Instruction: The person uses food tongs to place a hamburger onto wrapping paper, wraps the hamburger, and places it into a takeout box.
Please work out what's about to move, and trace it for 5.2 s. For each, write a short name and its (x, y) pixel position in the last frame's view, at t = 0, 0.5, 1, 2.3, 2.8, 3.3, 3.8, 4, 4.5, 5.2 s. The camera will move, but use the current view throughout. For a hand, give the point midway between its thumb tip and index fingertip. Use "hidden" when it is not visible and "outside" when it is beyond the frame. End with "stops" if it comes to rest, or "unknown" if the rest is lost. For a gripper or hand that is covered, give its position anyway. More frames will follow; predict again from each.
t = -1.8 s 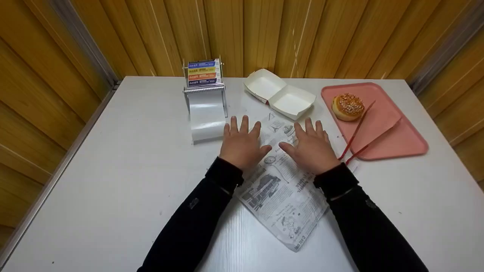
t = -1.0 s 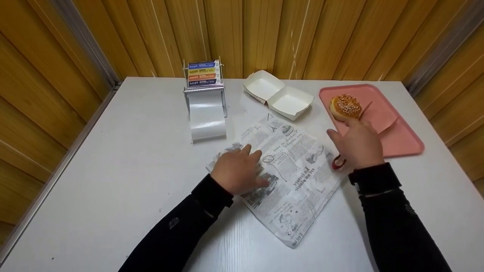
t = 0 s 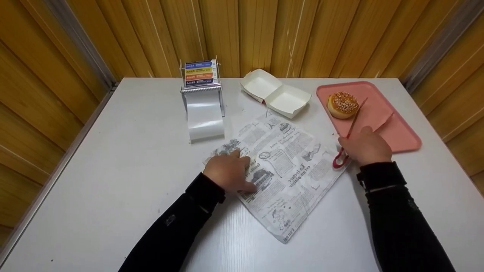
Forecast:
red-handled metal tongs: (360, 134) (368, 133) hidden (366, 129) (365, 130) (366, 129) (367, 127) (372, 125) (332, 151) (316, 165)
sesame-bun hamburger: (343, 104) (343, 104) (343, 104) (343, 104) (348, 103) (346, 104) (347, 100) (349, 94) (295, 125) (279, 147)
left hand: (255, 185) (256, 182) (256, 180) (255, 182) (256, 180) (255, 181) (255, 180) (256, 180) (256, 177) (256, 175)
right hand: (354, 142) (363, 146) unknown

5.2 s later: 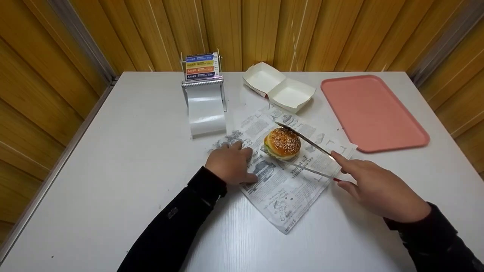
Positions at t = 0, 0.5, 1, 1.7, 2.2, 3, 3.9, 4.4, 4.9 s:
red-handled metal tongs: (321, 161) (322, 161) (357, 118) (368, 122) (364, 122) (366, 125) stops
right hand: (338, 171) (338, 169) (368, 126) (378, 128) (371, 138) (307, 126) (297, 119) (303, 121) (302, 129)

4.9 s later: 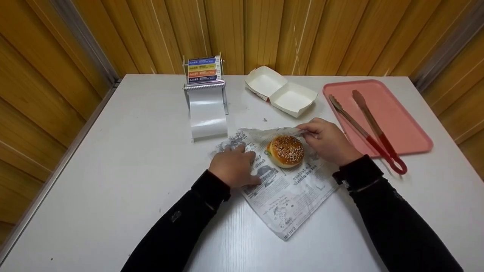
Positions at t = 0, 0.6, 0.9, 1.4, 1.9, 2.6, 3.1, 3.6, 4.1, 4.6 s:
left hand: (262, 174) (262, 172) (262, 165) (282, 158) (288, 169) (286, 160) (291, 158) (292, 152) (294, 160) (295, 161)
right hand: (304, 134) (303, 147) (302, 153) (297, 155) (289, 157) (287, 156) (287, 156) (288, 148) (288, 149) (295, 152)

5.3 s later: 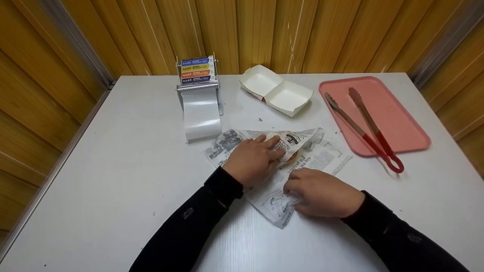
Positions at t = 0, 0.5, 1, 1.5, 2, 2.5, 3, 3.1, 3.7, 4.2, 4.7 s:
newsprint-patterned wrapping paper: (281, 168) (283, 155) (282, 153) (279, 148) (274, 150) (273, 150) (274, 151) (274, 151) (273, 153) (273, 153) (278, 152)
left hand: (288, 159) (287, 153) (286, 152) (278, 147) (281, 136) (275, 126) (275, 130) (275, 131) (269, 136) (261, 151) (278, 144)
right hand: (297, 202) (295, 171) (298, 151) (298, 140) (284, 144) (282, 146) (280, 151) (280, 153) stops

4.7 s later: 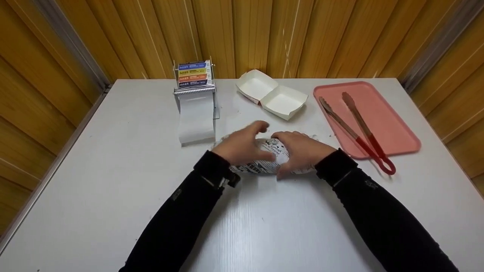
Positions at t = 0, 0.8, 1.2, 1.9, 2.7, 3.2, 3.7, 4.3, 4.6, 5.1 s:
newsprint-patterned wrapping paper: (274, 155) (283, 155) (283, 155) (276, 155) (265, 155) (263, 154) (260, 152) (258, 152) (257, 150) (261, 148)
left hand: (274, 147) (284, 164) (281, 164) (275, 165) (241, 143) (229, 148) (233, 137) (230, 124) (233, 120) (250, 122)
right hand: (277, 159) (289, 163) (290, 162) (278, 158) (276, 158) (277, 158) (273, 155) stops

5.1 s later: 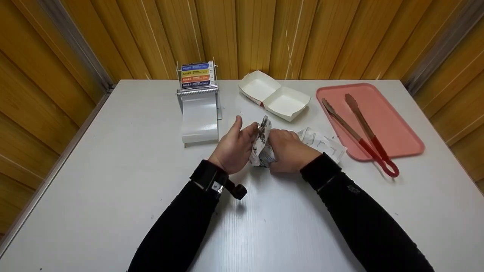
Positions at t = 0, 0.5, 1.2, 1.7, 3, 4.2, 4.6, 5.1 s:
newsprint-patterned wrapping paper: (264, 149) (274, 147) (282, 149) (283, 152) (282, 155) (275, 154) (280, 156) (286, 155)
left hand: (252, 123) (270, 140) (281, 141) (284, 145) (282, 154) (278, 159) (285, 170) (288, 170)
right hand: (274, 155) (266, 153) (276, 157) (278, 155) (294, 154) (275, 157) (276, 157) (306, 146)

